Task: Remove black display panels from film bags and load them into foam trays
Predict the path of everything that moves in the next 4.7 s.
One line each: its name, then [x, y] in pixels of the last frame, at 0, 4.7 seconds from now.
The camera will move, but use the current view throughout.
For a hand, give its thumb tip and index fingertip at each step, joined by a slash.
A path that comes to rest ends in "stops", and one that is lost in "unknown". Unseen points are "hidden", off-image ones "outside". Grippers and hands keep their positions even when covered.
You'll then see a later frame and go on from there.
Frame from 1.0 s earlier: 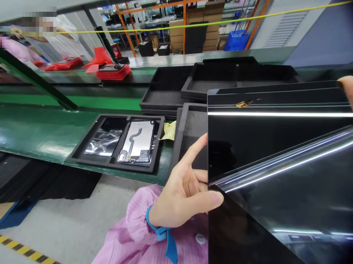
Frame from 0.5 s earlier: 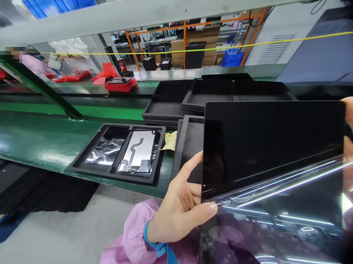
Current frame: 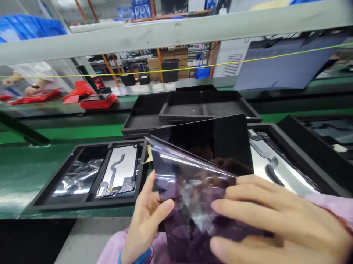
black display panel with clear film: [204, 191] [77, 120]
black two-slot foam tray: [95, 173] [92, 123]
left hand: [172, 196]/[154, 165] [111, 133]/[108, 130]
right hand: [233, 239]/[209, 246] [220, 145]/[215, 139]

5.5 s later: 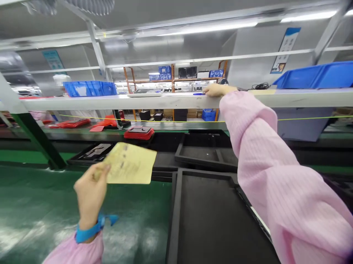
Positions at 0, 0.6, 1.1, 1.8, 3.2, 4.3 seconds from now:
black display panel with clear film: [259, 219] [259, 219] [259, 219] [259, 219] [315, 256] outside
yellow paper note: [130, 164] [221, 214] [218, 221] [217, 219] [154, 210] [182, 255]
blue ballpoint pen: [200, 94] [244, 184] [249, 217] [243, 225] [153, 199] [184, 248]
left hand: [112, 166]/[110, 166] [193, 186]/[195, 186] [193, 191]/[195, 191] [192, 191]/[195, 191] [155, 205]/[149, 188] outside/[252, 234]
right hand: [202, 91]/[203, 90] [227, 167]/[212, 186] [207, 215]/[220, 221] [204, 223]/[221, 236] [250, 188]/[244, 188] outside

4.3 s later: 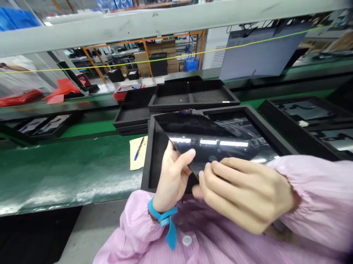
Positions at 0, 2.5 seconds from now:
black display panel with clear film: [221, 150] [186, 167]
left hand: [193, 145]/[192, 132] [149, 150]/[147, 135]
right hand: [201, 189]/[206, 178] [192, 119]/[204, 126]

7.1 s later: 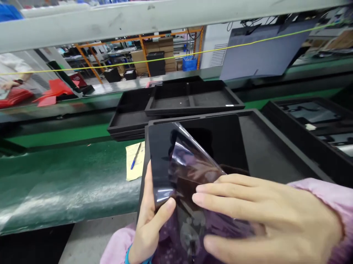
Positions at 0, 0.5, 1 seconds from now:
black display panel with clear film: [199, 187] [208, 203] [205, 199]
left hand: [170, 189]/[148, 160] [157, 170]/[157, 153] unknown
right hand: [237, 234]/[207, 241] [203, 135]/[218, 143] [202, 134]/[212, 143]

